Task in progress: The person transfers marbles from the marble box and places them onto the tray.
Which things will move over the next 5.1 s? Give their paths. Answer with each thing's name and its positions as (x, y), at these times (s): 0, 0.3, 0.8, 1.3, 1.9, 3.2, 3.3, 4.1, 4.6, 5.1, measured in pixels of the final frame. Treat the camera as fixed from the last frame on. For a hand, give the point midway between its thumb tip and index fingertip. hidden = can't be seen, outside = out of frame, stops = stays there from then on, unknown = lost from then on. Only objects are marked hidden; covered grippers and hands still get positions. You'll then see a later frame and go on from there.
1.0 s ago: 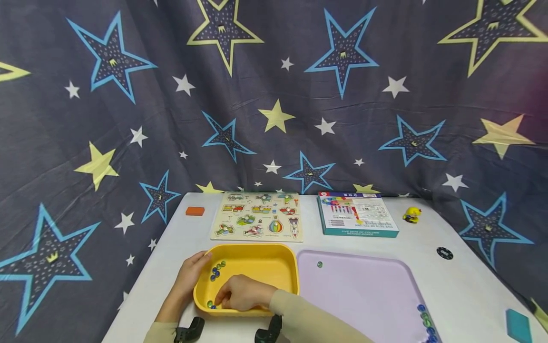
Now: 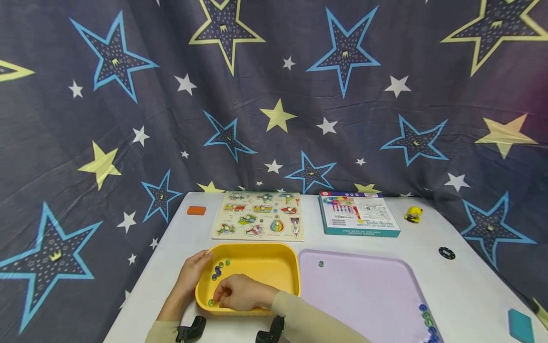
dark green glass marble: (217, 302) (234, 289) (278, 263) (325, 253) (334, 264) stops
green glass marble: (211, 302) (211, 302) (211, 302) (211, 302) (211, 302) (211, 302) (211, 302) (216, 304) (218, 304) (240, 284)
right hand: (226, 305) (240, 292) (285, 265) (332, 255) (342, 265) (253, 275) (244, 284) (222, 309) (228, 311) (246, 287)

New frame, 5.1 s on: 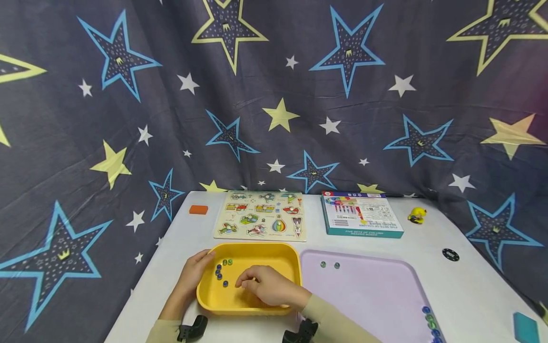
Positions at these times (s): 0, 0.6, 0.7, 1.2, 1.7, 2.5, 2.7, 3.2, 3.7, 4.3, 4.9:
green glass marble: (241, 284) (299, 267) (308, 268) (322, 273) stops
blue glass marble: (225, 284) (225, 284) (225, 284) (225, 284) (225, 284) (225, 284) (225, 284) (225, 284) (225, 284) (225, 284) (216, 307)
right hand: (247, 287) (306, 270) (314, 270) (330, 278) (330, 279) (329, 278) (328, 277) (303, 269) (255, 282) (239, 304) (224, 308)

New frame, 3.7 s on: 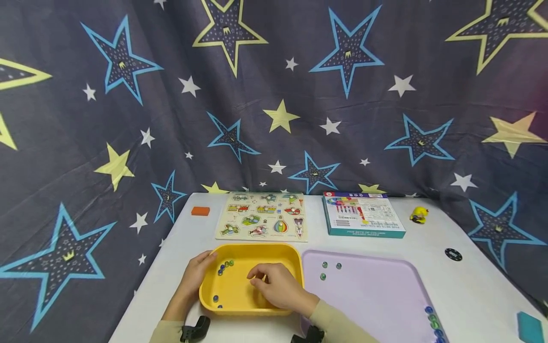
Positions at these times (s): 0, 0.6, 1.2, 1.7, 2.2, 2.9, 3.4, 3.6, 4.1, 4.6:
blue glass marble: (220, 307) (220, 307) (217, 306) (215, 305) (225, 294) (297, 258) (332, 267) (333, 272) (334, 277) hidden
right hand: (257, 282) (241, 305) (226, 308) (222, 308) (232, 299) (304, 262) (341, 270) (342, 276) (343, 281) (334, 271)

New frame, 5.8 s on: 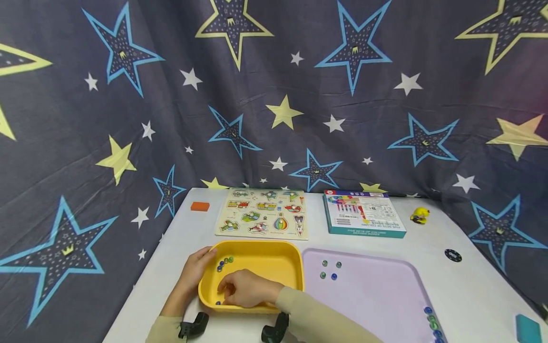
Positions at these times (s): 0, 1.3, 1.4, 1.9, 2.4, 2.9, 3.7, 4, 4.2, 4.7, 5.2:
blue glass marble: (218, 303) (219, 296) (221, 293) (248, 275) (305, 261) (348, 260) (350, 267) stops
right hand: (230, 300) (226, 297) (227, 295) (252, 277) (311, 264) (354, 264) (357, 267) (351, 256) (331, 253) (265, 270) (236, 301)

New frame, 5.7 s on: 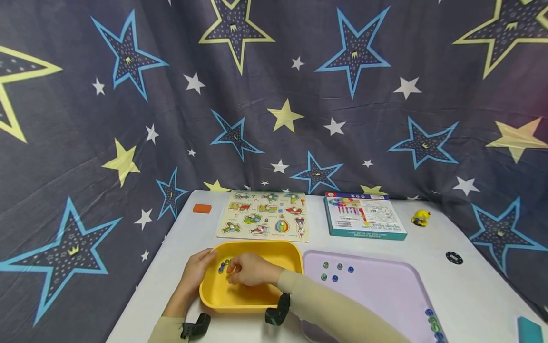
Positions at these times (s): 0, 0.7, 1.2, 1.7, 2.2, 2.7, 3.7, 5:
blue glass marble: (220, 271) (220, 271) (218, 277) (232, 261) (298, 244) (349, 270) hidden (369, 311)
right hand: (236, 281) (227, 278) (224, 282) (241, 266) (306, 247) (358, 270) (354, 262) (231, 273)

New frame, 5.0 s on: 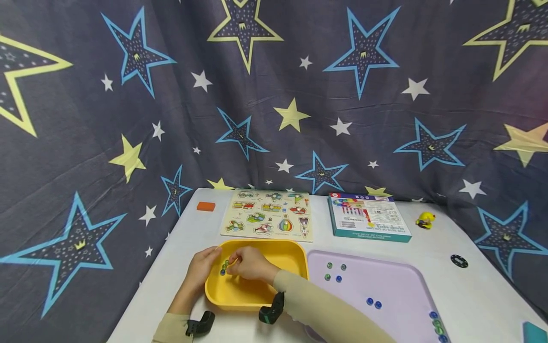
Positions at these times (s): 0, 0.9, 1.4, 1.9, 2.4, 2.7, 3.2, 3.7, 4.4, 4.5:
blue glass marble: (223, 272) (222, 272) (229, 262) (290, 250) (347, 261) (352, 268) (349, 272) (349, 271) (358, 284) (358, 284)
right hand: (236, 271) (228, 277) (236, 265) (297, 254) (354, 263) (360, 270) (357, 276) (358, 269) (285, 254) (270, 257)

